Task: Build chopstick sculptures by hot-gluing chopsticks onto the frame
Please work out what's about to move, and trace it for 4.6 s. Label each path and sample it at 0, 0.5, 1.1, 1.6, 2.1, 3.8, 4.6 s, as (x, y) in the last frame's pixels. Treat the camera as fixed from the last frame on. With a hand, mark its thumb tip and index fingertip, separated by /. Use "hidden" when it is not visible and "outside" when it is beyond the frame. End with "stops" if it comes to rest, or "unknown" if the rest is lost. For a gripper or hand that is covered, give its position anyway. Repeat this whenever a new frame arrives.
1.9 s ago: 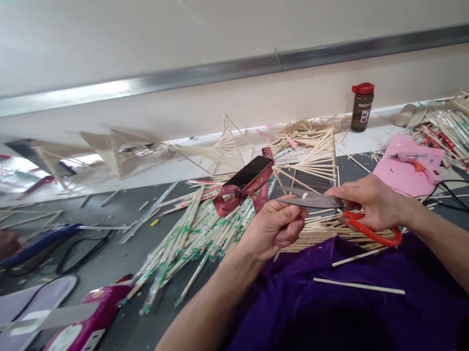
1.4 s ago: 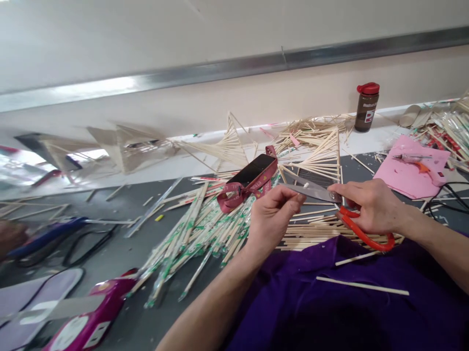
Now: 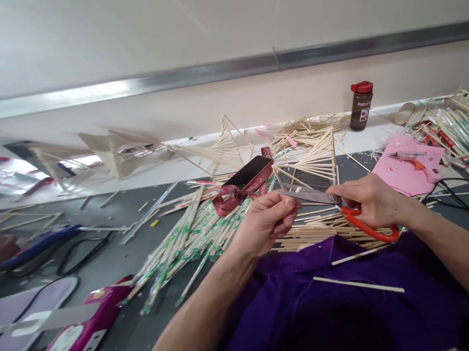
wooden chopstick: (295, 198) (294, 190) (302, 202) (301, 212) (300, 196) (300, 209) (306, 204)
left hand: (298, 200)/(290, 215) (298, 192)/(292, 199) (307, 201)/(302, 211) (306, 214)/(304, 223) (301, 198)/(296, 207) (303, 210)/(303, 223) (315, 204)/(310, 213)
right hand: (346, 208)/(331, 204) (339, 205)/(329, 200) (326, 229)/(320, 194) (337, 230)/(323, 202) (326, 223)/(322, 197) (341, 214)/(329, 206) (332, 233)/(320, 194)

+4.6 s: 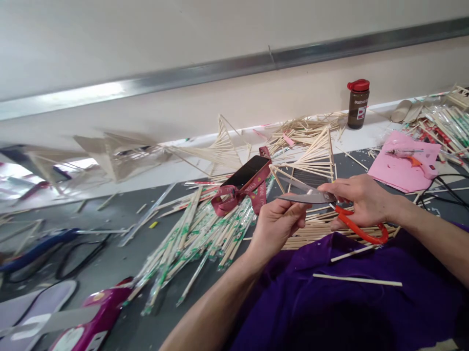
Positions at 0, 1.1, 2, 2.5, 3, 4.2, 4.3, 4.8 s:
wooden chopstick: (304, 202) (301, 197) (300, 190) (301, 196) (302, 193) (300, 214) (299, 210) (307, 203)
left hand: (312, 201)/(308, 211) (304, 200)/(301, 209) (300, 196)/(296, 201) (302, 203)/(299, 212) (305, 198)/(303, 209) (298, 214)/(300, 225) (301, 208)/(304, 220) (311, 204)/(310, 213)
right hand: (330, 230)/(318, 192) (327, 229)/(319, 196) (325, 217)/(322, 195) (333, 219)/(323, 200) (337, 211)/(329, 200) (342, 213)/(331, 209) (338, 215)/(326, 204) (328, 227)/(318, 195)

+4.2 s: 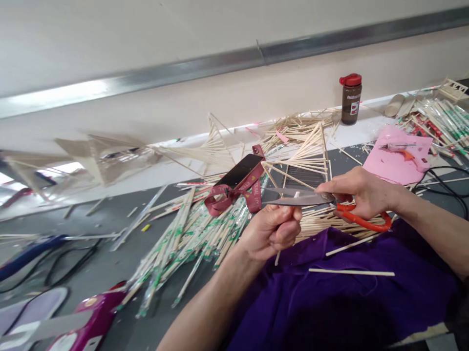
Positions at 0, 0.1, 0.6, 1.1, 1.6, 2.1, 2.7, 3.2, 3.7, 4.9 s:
scissors with red and yellow handles: (331, 198) (329, 196) (323, 196) (322, 194) (323, 194) (320, 195) (324, 198) (337, 171) (368, 163) (349, 137)
wooden chopstick: (292, 211) (290, 207) (299, 200) (299, 195) (298, 195) (297, 199) (298, 201) (287, 200) (309, 205) (308, 190)
left hand: (289, 211)/(293, 222) (292, 205)/(296, 217) (302, 200)/(303, 210) (306, 200)/(301, 205) (303, 199)/(299, 203) (299, 199)/(299, 209) (303, 205)/(295, 213) (291, 200)/(296, 208) (313, 206)/(321, 197) (312, 201)/(318, 182)
right hand: (335, 209)/(324, 205) (331, 211)/(319, 200) (322, 223)/(311, 191) (321, 217)/(312, 190) (320, 213)/(310, 188) (316, 227)/(308, 186) (323, 231)/(310, 191) (327, 194)/(325, 169) (367, 166)/(375, 156) (318, 199)/(322, 209)

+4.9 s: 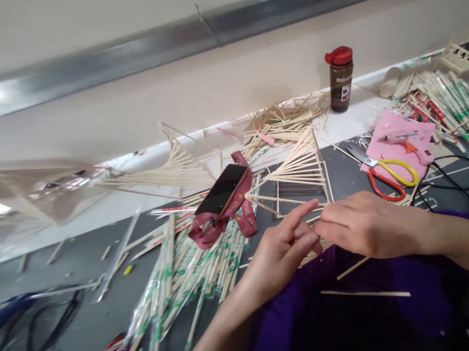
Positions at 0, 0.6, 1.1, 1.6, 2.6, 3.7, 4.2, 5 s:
wooden chopstick: (312, 220) (301, 215) (263, 215) (241, 204) (290, 185) (289, 189) (289, 186) (288, 183)
left hand: (319, 234)/(320, 203) (280, 231)/(286, 225) (229, 210)/(227, 216) (140, 194)/(209, 198) (260, 191)/(250, 179) (260, 189)/(253, 184) (266, 184)/(253, 181) (266, 182)/(254, 179)
right hand: (327, 237)/(331, 241) (344, 195)/(346, 201) (328, 206)/(336, 201) (314, 197)/(323, 203) (319, 183)/(326, 191) (319, 192)/(326, 195) (318, 192)/(325, 192) (315, 188)/(323, 188)

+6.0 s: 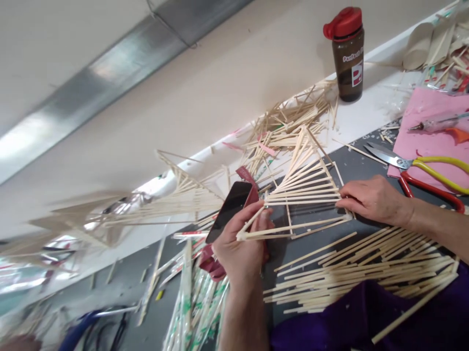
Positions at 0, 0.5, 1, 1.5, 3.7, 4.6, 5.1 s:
right hand: (336, 203)/(343, 200) (335, 204)/(342, 202) (338, 207)/(338, 204) (338, 204)/(338, 206) stops

